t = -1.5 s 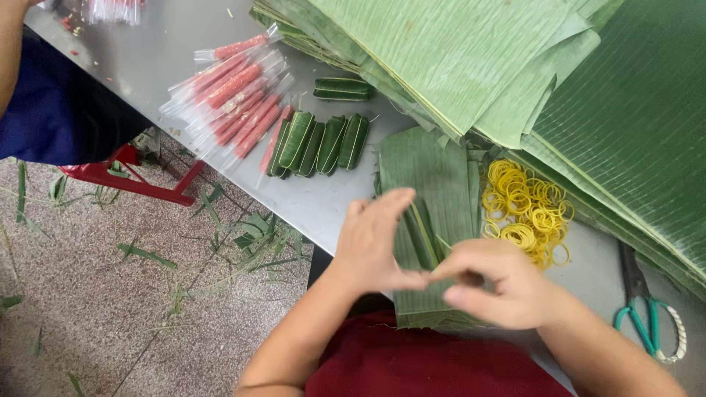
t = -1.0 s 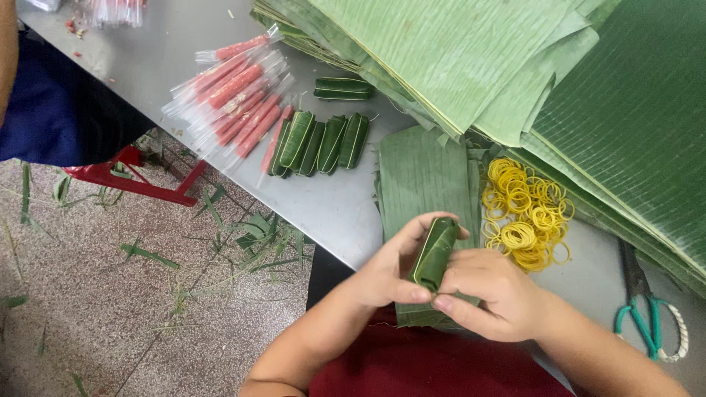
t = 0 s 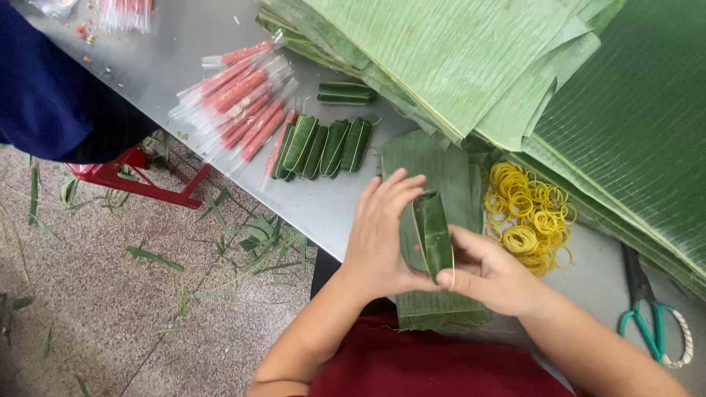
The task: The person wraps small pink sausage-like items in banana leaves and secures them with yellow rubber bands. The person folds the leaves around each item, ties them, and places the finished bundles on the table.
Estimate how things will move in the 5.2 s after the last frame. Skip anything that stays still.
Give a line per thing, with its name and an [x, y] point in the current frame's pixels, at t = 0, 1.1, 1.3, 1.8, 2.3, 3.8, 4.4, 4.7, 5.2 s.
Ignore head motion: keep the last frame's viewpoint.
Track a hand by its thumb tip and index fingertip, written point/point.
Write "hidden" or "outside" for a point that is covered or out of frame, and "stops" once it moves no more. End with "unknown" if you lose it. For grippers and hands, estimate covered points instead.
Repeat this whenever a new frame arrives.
banana leaf bundle: [432, 235] [317, 139] [321, 136] hidden hidden hidden hidden hidden hidden
pair of tied banana leaf bundles: [346, 94] [346, 94] [346, 94] [348, 113] [349, 131] [344, 147] stops
large banana leaf: [456, 52] [456, 52] [456, 52] [456, 52] [455, 42] [510, 37] [450, 43] stops
torn banana leaf piece: hidden hidden hidden hidden hidden [114, 182] [417, 255] [424, 274] [443, 214]
left hand: [448, 284]/[416, 191] [316, 188]/[325, 141] [323, 144]/[322, 109] [345, 93]/[347, 82] [361, 149]/[341, 115] [188, 170]/[187, 157] [387, 203]/[418, 202] [440, 256]/[445, 246] [309, 190]/[303, 174]
right hand: [445, 279]/[427, 243] [444, 243]/[427, 248] [442, 243]/[425, 248] [448, 212]/[445, 199] [446, 110]/[456, 91] [509, 62]/[505, 56] [425, 280]/[397, 254] [428, 246]/[445, 228] [462, 253]/[449, 231]

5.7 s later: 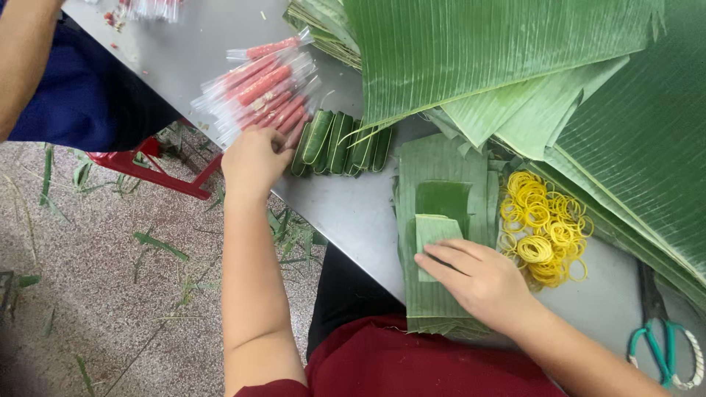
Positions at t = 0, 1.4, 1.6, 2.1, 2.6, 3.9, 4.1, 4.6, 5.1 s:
pink sausage in plastic: [293, 137] [438, 249] [438, 249] hidden hidden hidden hidden hidden hidden
left hand: [290, 151]/[282, 144] [429, 281]/[427, 255] [428, 282]/[432, 252] [429, 259]/[429, 242] [434, 334]/[437, 310] [429, 241]/[427, 228] [431, 252]/[430, 231] [432, 230]/[425, 211] [425, 223]/[422, 198]
right hand: [445, 276]/[422, 256] [448, 271]/[447, 251] [453, 281]/[444, 254] [448, 260]/[447, 237] [457, 250]/[449, 229] [450, 257]/[448, 237] [450, 245]/[447, 223] [449, 228]/[446, 206] [449, 227]/[443, 205]

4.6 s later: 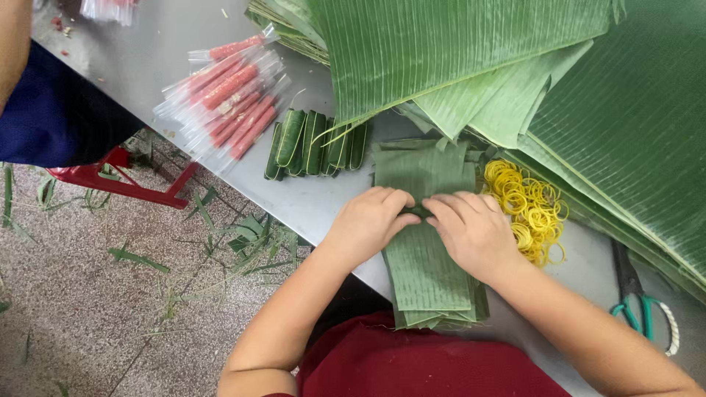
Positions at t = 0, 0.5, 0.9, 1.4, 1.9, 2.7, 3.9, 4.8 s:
banana leaf bundle: [419, 211] [413, 202] [421, 208] [419, 234] [433, 245] [433, 268] stops
left hand: [415, 223]/[407, 205] [408, 217]/[403, 192] [421, 223]/[410, 188] [416, 247]/[427, 223] [426, 295]/[420, 200] [412, 260]/[449, 287] [443, 306]/[426, 230] [438, 316]/[420, 226]
right hand: [431, 219]/[427, 198] [432, 219]/[423, 197] [428, 230]/[429, 180] [433, 284]/[428, 227] [448, 285]/[438, 232] [426, 275]/[431, 256] [435, 233]/[418, 231] [480, 186]/[481, 183]

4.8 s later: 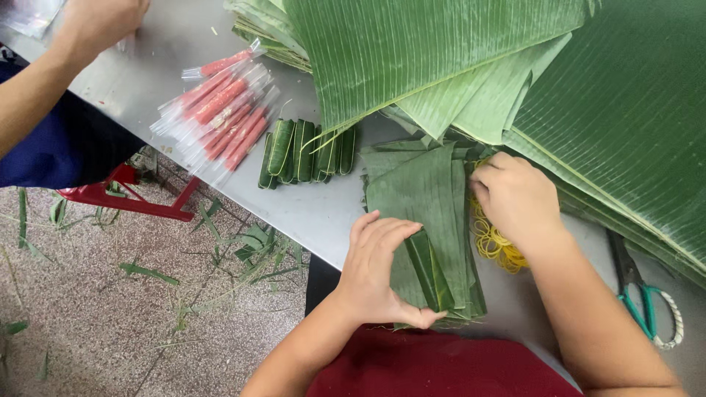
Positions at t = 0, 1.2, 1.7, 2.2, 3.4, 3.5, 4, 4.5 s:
banana leaf bundle: [428, 269] [433, 277] [417, 230] [414, 256] hidden hidden [394, 199] [411, 241]
yellow rubber band: hidden [445, 226] [412, 239] hidden hidden [434, 209] [455, 185] [464, 213]
left hand: [439, 315]/[413, 226] [441, 339]/[423, 227] [417, 272]/[410, 194] [429, 299]/[429, 219] [428, 145]/[429, 132] [424, 143]/[426, 129] [402, 209]/[397, 170] [392, 213]/[436, 213]
right hand: [475, 183]/[476, 180] [465, 211]/[454, 223] [431, 277]/[437, 276] [435, 257]/[443, 257] [424, 254]/[428, 231] [422, 254]/[426, 226] [432, 227]/[443, 194] [420, 279]/[436, 215]

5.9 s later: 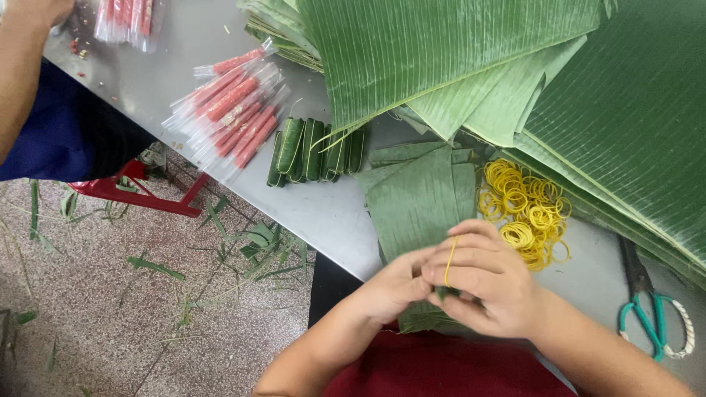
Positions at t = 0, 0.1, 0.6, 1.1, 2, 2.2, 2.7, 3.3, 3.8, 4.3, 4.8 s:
large banana leaf: [437, 44] [437, 44] [437, 44] [437, 44] [437, 44] [437, 44] [437, 44] [437, 44] [437, 44] [437, 44] [450, 33]
banana leaf bundle: [443, 289] [438, 287] [455, 278] [459, 283] [414, 228] [428, 236] [412, 247] [439, 258] [389, 252] [288, 152] [288, 152]
yellow rubber band: [450, 261] [450, 257] [455, 241] [460, 227] [420, 240] [420, 242] [462, 214] [462, 265] [399, 251] hidden hidden
left hand: [430, 284]/[460, 264] [425, 282]/[471, 289] [447, 317]/[453, 237] [457, 305]/[442, 243] [436, 276]/[403, 188] [431, 284]/[429, 199] [449, 266]/[378, 219] [448, 301]/[438, 208] [398, 295]/[388, 206] [290, 187]/[274, 137] [331, 180]/[332, 161]
right hand: [432, 299]/[431, 273] [428, 298]/[428, 267] [459, 245]/[441, 242] [459, 254]/[445, 247] [443, 292]/[447, 294] [433, 287]/[449, 287] [482, 233]/[446, 200] [460, 255]/[438, 223] [445, 234]/[425, 239] [419, 251]/[406, 238] [396, 100]/[399, 67]

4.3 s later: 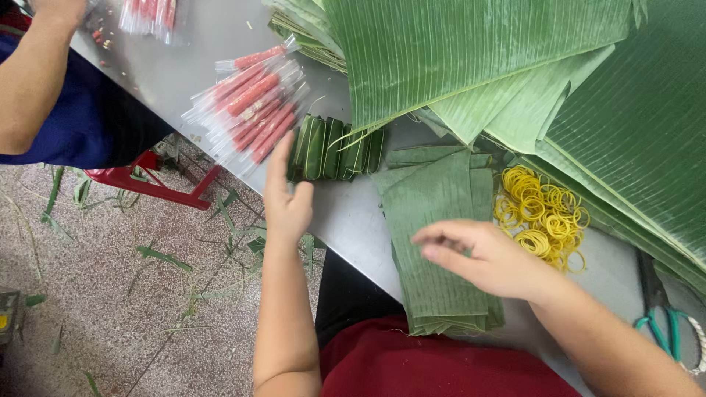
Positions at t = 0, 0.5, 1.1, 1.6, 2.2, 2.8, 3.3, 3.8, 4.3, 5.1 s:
large banana leaf: [469, 49] [475, 38] [475, 39] [488, 67] [438, 131] [423, 128] [411, 142] [417, 149] [412, 161] [281, 172]
left hand: [303, 185]/[290, 134] [346, 179]/[348, 160] [382, 188]/[389, 172] [333, 163]/[372, 141] [371, 189]/[385, 174] [356, 194]/[375, 179] [348, 189]/[360, 176] [346, 192]/[348, 177] [377, 204]/[399, 197] [266, 186]/[282, 161]
right hand: [430, 254]/[417, 240] [414, 102]/[419, 69] [433, 94]/[436, 67] [458, 156]/[437, 152] [445, 200]/[432, 204] [421, 240]/[418, 246] [483, 199]/[485, 231] [450, 216]/[435, 225] [415, 251]/[404, 247] [491, 198]/[455, 205]

